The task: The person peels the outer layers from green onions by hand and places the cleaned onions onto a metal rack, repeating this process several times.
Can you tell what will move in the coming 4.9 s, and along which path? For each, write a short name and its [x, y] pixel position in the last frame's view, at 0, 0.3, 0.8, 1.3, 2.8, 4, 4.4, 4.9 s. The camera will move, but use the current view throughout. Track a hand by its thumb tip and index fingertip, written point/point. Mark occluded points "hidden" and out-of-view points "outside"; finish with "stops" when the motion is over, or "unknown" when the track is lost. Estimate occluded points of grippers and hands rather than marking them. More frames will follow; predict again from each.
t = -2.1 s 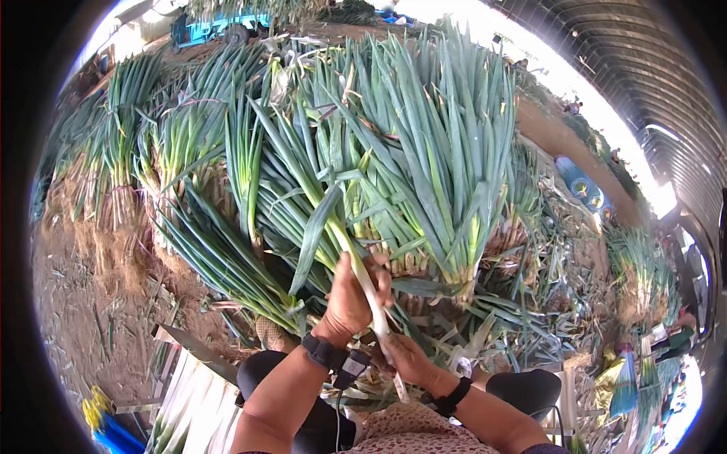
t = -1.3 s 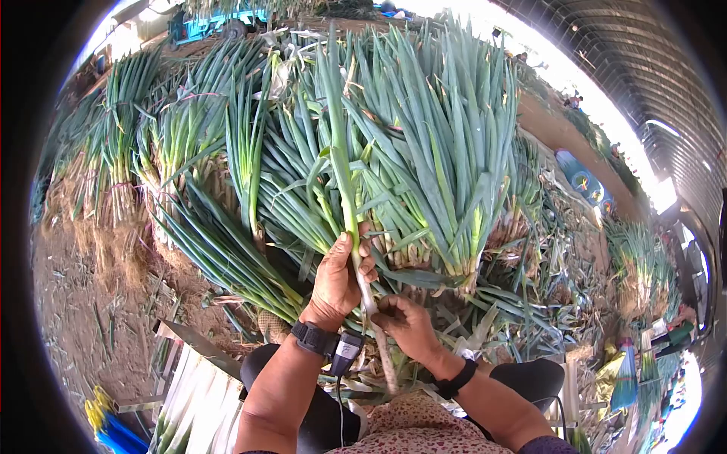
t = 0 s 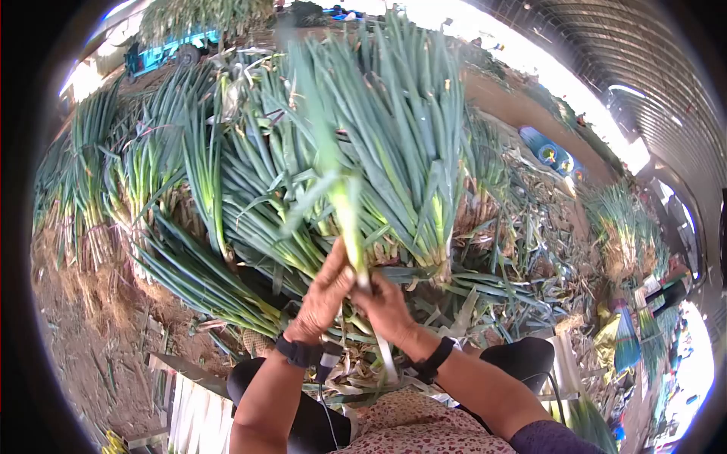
slender green onion: [352, 236] [534, 233] outside [588, 408] hidden hidden hidden hidden
thick green onion: hidden hidden hidden [312, 256] [328, 263] [309, 238] [308, 251] [257, 243]
left hand: [354, 272]/[340, 237] [418, 346]/[417, 354] [376, 312]/[376, 318] [291, 240]/[290, 248] [314, 259]/[323, 264] [306, 243]/[326, 229] [312, 239]/[316, 242] [251, 217]/[253, 218]
right hand: [355, 289]/[359, 277] [527, 238]/[513, 232] unknown

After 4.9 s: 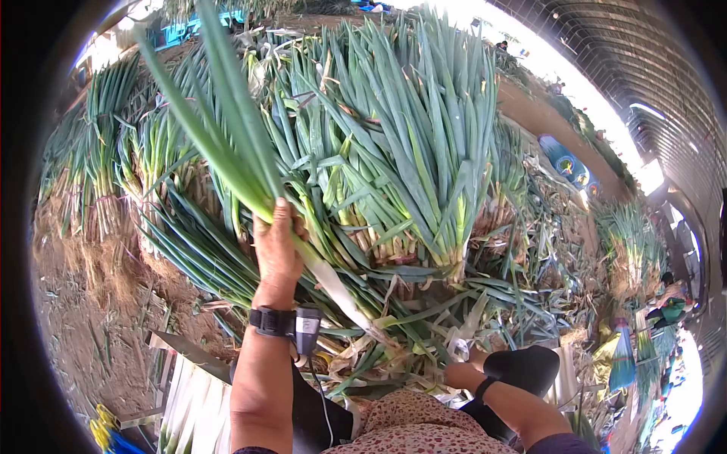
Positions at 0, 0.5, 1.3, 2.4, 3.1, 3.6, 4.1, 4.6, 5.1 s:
thick green onion: [284, 227] [315, 231] [233, 217] [232, 234] [133, 354] outside [152, 453] hidden hidden
left hand: [282, 198]/[283, 200] [308, 205]/[314, 211] [227, 198]/[230, 193] [220, 212]/[234, 217] [120, 351]/[132, 344] outside/[145, 451] outside outside outside
right hand: [442, 382]/[449, 377] [356, 297]/[360, 283] [459, 383]/[459, 370] [500, 336]/[512, 325] [456, 302]/[457, 301] [423, 333]/[422, 323] [405, 348]/[403, 333] outside/[224, 443] outside/[235, 442]

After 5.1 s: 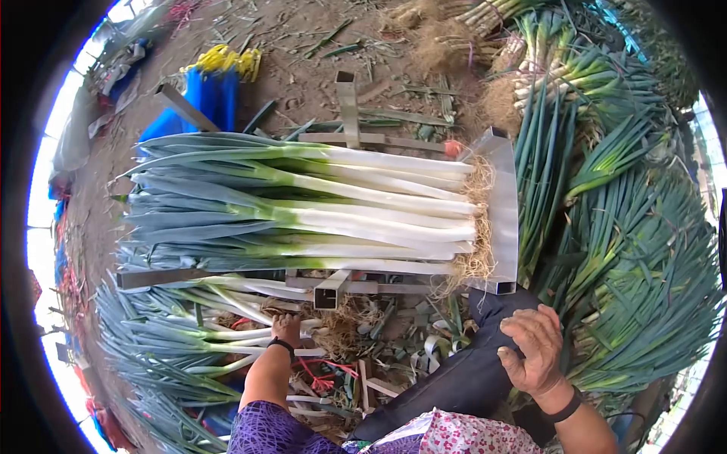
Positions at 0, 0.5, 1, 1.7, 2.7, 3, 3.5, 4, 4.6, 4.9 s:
bunch of peeled green onions: [244, 323] [211, 381] outside [152, 326] [315, 160] [304, 178] stops
pair of peeled green onions: hidden hidden hidden [246, 382] [246, 382] [246, 382] [262, 372] [271, 373] [283, 426] outside
left hand: [303, 338]/[296, 324] [274, 402]/[267, 383] outside/[520, 401] [183, 391]/[159, 331] [340, 183]/[338, 155] [268, 264]/[276, 262] [289, 357]/[283, 343] [323, 369]/[314, 348] [337, 411]/[334, 391] outside/[377, 412]
right hand: [498, 350]/[506, 329] [408, 395]/[403, 356] [460, 409]/[433, 387] [553, 404]/[560, 370] [514, 375]/[523, 357] [507, 371]/[514, 355] [502, 370]/[510, 350] [503, 369]/[510, 351] [445, 438]/[454, 439] [481, 408]/[482, 402]

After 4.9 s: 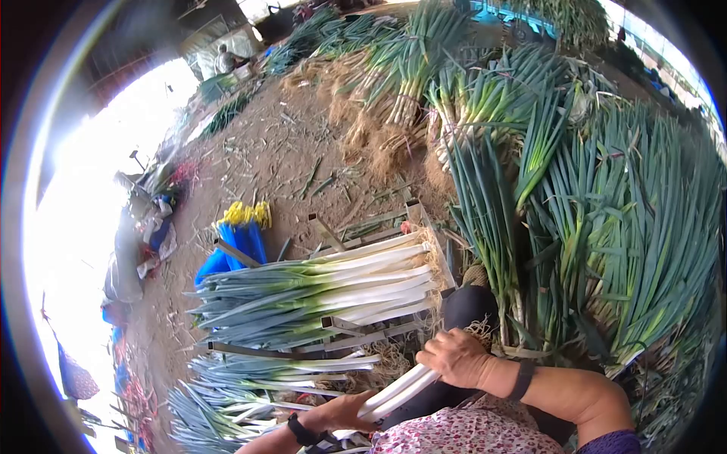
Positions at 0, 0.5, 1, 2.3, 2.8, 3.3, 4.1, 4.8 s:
pair of peeled green onions: [361, 413] [228, 337] [295, 294] [312, 289] [312, 289] [312, 289] [312, 289] hidden
small bunch of peeled green onions: hidden hidden [278, 361] [298, 367] [293, 372] [330, 362] [401, 365] [296, 284]
left hand: [379, 431]/[377, 396] [247, 352]/[249, 321] [312, 308]/[309, 281] [349, 368]/[349, 358] [343, 380]/[345, 373] [383, 367]/[384, 354] [401, 374]/[408, 339] [284, 296]/[298, 277]
right hand: [431, 366]/[427, 360] [460, 336]/[458, 302] [457, 334]/[456, 313] [451, 332]/[454, 313] [452, 332]/[454, 313] [392, 349]/[391, 324] [539, 260]/[525, 267] [457, 310]/[462, 290]

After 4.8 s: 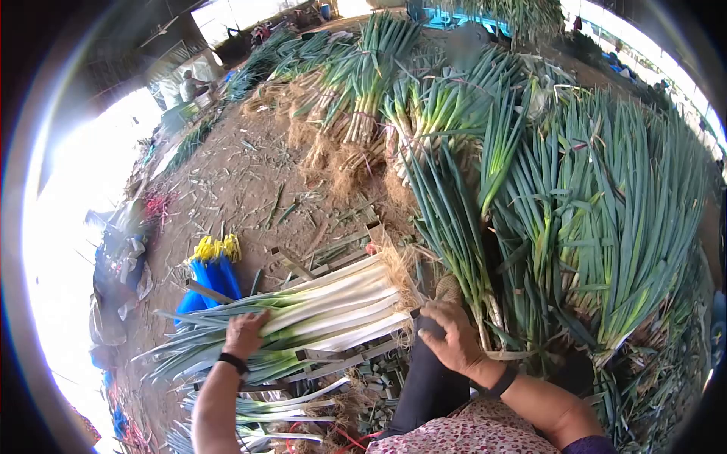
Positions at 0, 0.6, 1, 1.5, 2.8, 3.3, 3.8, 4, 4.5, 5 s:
small bunch of peeled green onions: [267, 320] [283, 334] stops
bunch of peeled green onions with long roots: [267, 409] [267, 409] [267, 409] [265, 402] [266, 401] [316, 393] [328, 412] [335, 404] [371, 401] [362, 426]
single peeled green onion: hidden hidden hidden hidden hidden hidden [329, 441] [332, 445] [367, 436] [348, 436]
left hand: [258, 333]/[268, 313] [280, 355]/[259, 334] [321, 431]/[315, 429] [324, 398]/[323, 394] [302, 409]/[298, 399] [356, 403]/[361, 382] [374, 415]/[376, 380] [373, 401]/[376, 378] [407, 387]/[408, 365] [370, 367]/[375, 345]
right hand: [425, 333]/[427, 313] [419, 335]/[416, 324] [415, 336]/[413, 327] [417, 333]/[414, 324] [407, 337]/[405, 324] [381, 404]/[378, 392] [386, 423]/[390, 415] [410, 422]/[403, 407] [424, 387]/[414, 377] [409, 383]/[406, 367]

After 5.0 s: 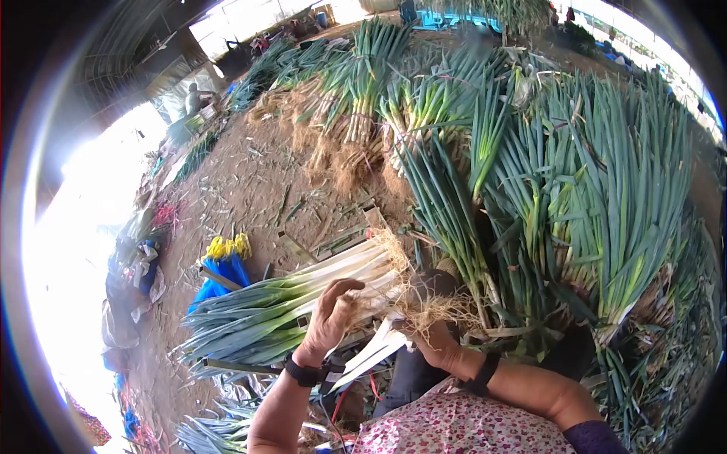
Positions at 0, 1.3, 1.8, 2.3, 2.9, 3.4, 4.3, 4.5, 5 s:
bunch of peeled green onions with long roots: [350, 372] [225, 328] [243, 300] [303, 284] [279, 280] [279, 280] [274, 290] [281, 292] [274, 293]
single peeled green onion: [337, 384] [311, 397] [309, 380] [320, 345] [306, 378] [263, 293] [273, 297] [279, 297] [273, 301]
left hand: [350, 298]/[360, 291] [237, 320]/[228, 307] [264, 305]/[261, 290] [342, 285]/[339, 261] [330, 387]/[325, 379] [263, 304]/[258, 289] [246, 314]/[243, 314] [252, 314]/[255, 317] [210, 330]/[203, 329]
right hand: [393, 330]/[391, 317] [398, 337]/[396, 334] [406, 346]/[405, 345] [395, 329]/[395, 327] [401, 311]/[389, 296] [382, 247]/[375, 241] [356, 278]/[349, 265] [369, 286]/[354, 273] [373, 284]/[356, 273]

